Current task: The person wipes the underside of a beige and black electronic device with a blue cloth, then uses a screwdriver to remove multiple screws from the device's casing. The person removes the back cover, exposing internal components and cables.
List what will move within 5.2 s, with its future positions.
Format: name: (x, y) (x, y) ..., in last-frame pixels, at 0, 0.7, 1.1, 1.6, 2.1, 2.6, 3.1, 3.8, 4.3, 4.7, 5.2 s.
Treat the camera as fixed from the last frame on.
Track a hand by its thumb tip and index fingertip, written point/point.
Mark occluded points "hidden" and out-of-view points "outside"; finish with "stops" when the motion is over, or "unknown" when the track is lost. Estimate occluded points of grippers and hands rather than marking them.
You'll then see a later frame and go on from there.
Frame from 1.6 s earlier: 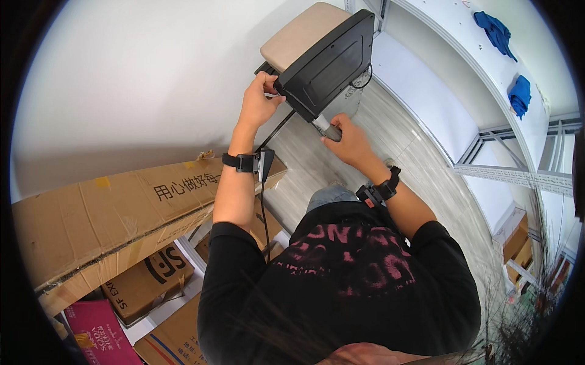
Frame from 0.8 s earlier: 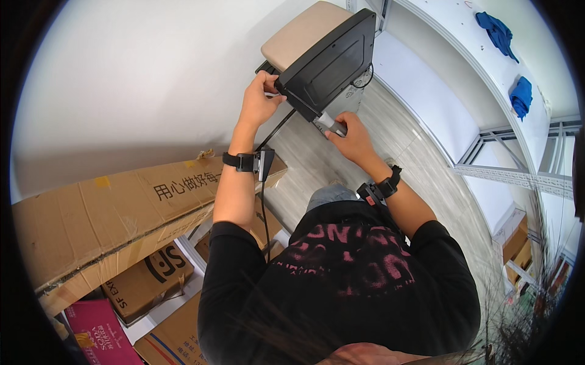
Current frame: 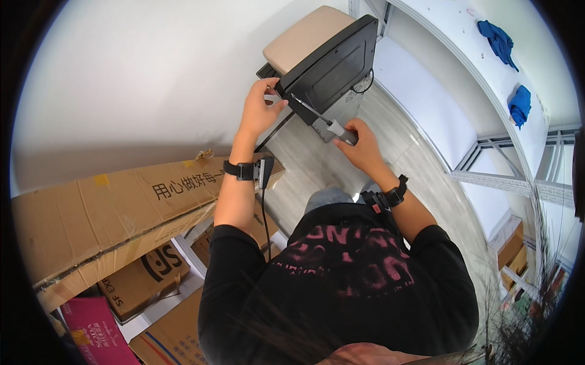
gray-handled screwdriver: (336, 129) (433, 126) (479, 124) (493, 106) (495, 96) (435, 95) (400, 94) (390, 84) stops
small metal screw: (292, 95) (422, 81) (479, 81) (480, 72) (480, 63) (481, 56) stops
left hand: (284, 101)/(277, 80) (415, 72)/(416, 80) (474, 76)/(471, 80) (475, 61)/(474, 60) (469, 56)/(470, 54) (377, 109)/(373, 101) (367, 89)/(366, 89) (366, 60)/(368, 60) (364, 60)/(368, 60) (365, 60)/(368, 60) (368, 63)/(369, 65)
right hand: (338, 141)/(348, 129) (431, 138)/(441, 132) (475, 132)/(481, 133) (489, 109)/(494, 114) (491, 100)/(495, 100) (443, 100)/(435, 101) (406, 104)/(405, 100) (400, 93)/(396, 90) (403, 89)/(396, 89) (404, 86)/(396, 89) (397, 95)/(396, 87)

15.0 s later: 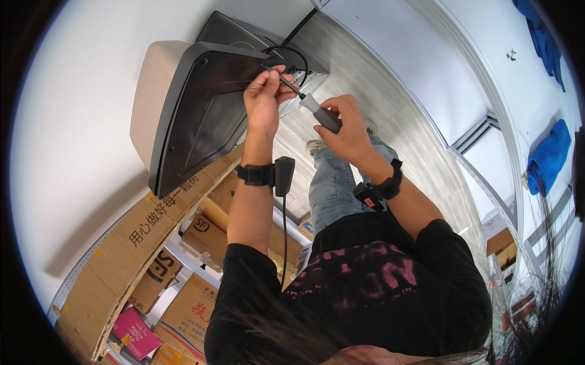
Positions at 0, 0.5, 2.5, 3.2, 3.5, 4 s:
gray-handled screwdriver: (310, 103) (310, 104) (423, 127) (475, 166) (473, 162) (452, 145)
small metal screw: (262, 65) (263, 65) (395, 55) (499, 43) stops
left hand: (274, 70)/(283, 68) (273, 69)/(285, 68) (389, 41)/(399, 44) (491, 42)/(493, 42) (485, 42)/(490, 42) (433, 52)/(436, 48)
right hand: (320, 126)/(324, 106) (322, 124)/(323, 108) (425, 154)/(431, 131) (467, 184)/(477, 171) (466, 180)/(475, 167) (447, 166)/(454, 149)

